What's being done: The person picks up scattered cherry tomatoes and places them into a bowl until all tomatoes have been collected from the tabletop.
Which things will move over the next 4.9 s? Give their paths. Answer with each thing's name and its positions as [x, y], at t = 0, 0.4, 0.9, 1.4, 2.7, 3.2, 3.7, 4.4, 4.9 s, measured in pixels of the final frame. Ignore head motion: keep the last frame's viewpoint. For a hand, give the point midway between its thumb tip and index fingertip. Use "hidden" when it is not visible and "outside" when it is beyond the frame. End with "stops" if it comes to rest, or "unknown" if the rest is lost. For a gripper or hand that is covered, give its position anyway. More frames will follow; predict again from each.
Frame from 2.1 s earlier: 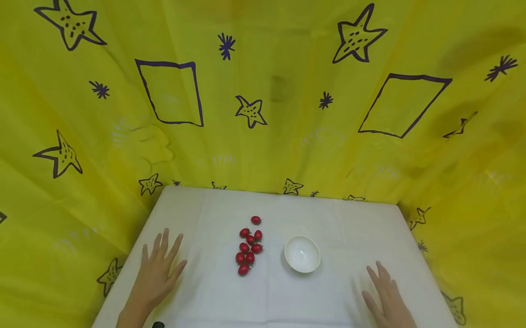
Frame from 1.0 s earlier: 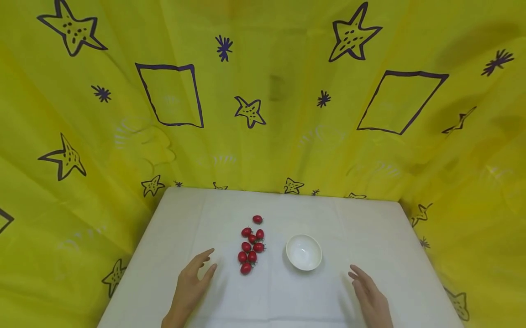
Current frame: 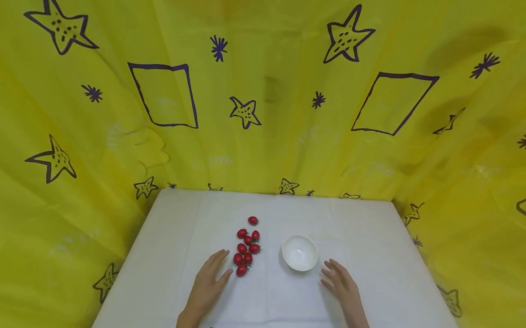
red cherry tomato: [238, 259] [238, 259] [238, 259] [238, 258] [242, 261] [242, 262] [247, 259] [267, 250] [281, 248]
red cherry tomato: [242, 271] [242, 271] [242, 271] [242, 271] [249, 270] [248, 275] [246, 289] [246, 289] hidden
left hand: [234, 262] [237, 263] [240, 264] [240, 267] [247, 264] [248, 264] [254, 261] [274, 252] [289, 250]
right hand: [336, 267] [330, 262] [327, 263] [321, 260] [318, 254] stops

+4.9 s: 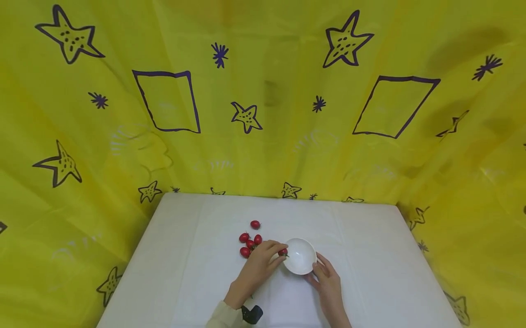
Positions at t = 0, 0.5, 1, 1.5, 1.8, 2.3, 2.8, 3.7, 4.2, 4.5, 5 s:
red cherry tomato: [283, 251] [294, 257] [298, 261] [299, 266] [300, 265] [296, 264] stops
left hand: [290, 254] [301, 259] [305, 265] [306, 271] [307, 270] [303, 267] [297, 264] [271, 279] [258, 290] stops

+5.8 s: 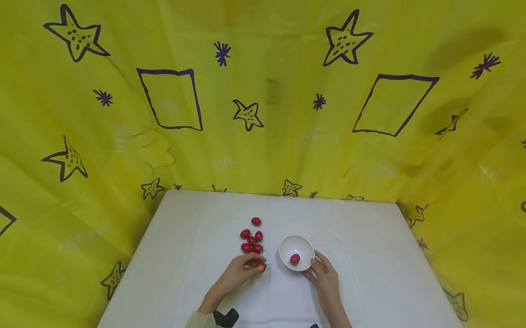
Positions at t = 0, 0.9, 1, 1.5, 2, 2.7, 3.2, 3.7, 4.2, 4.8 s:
red cherry tomato: [261, 264] [284, 245] [289, 246] [293, 244] [295, 249] stops
left hand: [269, 266] [294, 249] [298, 249] [304, 249] [300, 252] [299, 253] [295, 242] [278, 223] [260, 225] [250, 232]

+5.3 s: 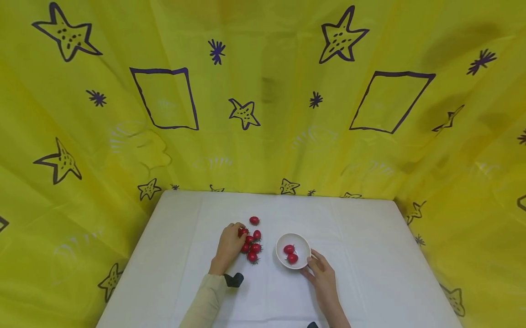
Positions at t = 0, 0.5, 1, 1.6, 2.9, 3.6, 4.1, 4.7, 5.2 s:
red cherry tomato: [243, 231] [245, 227] [261, 234] [274, 240] [285, 254] stops
left hand: [249, 233] [253, 229] [268, 236] [280, 241] [290, 254] [272, 253] [253, 247] [249, 249] [249, 252]

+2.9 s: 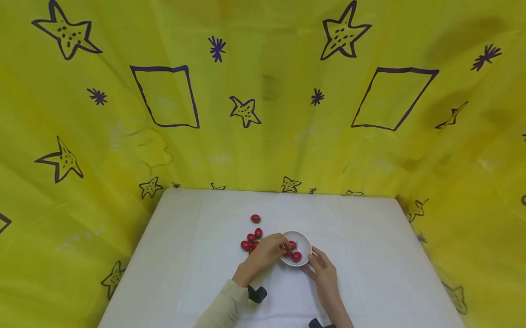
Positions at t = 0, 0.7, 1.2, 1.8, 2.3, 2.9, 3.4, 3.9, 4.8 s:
red cherry tomato: [246, 245] [246, 245] [246, 245] [246, 246] [245, 248] [244, 248] [244, 245] [250, 241] [274, 242]
left hand: [292, 252] [274, 251] [254, 245] [250, 247] [250, 250] [250, 250] [250, 247] [256, 243] [280, 243]

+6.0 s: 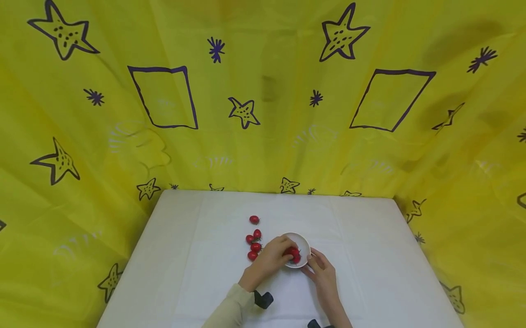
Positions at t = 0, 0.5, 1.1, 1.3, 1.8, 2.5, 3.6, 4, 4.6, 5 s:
red cherry tomato: [254, 220] [254, 220] [254, 220] [254, 220] [254, 220] [254, 220] [258, 220] [260, 223] [273, 229] [282, 236]
left hand: [300, 254] [299, 251] [289, 241] [283, 236] [268, 222] [260, 223] [265, 223] [268, 225] [279, 231] [288, 239]

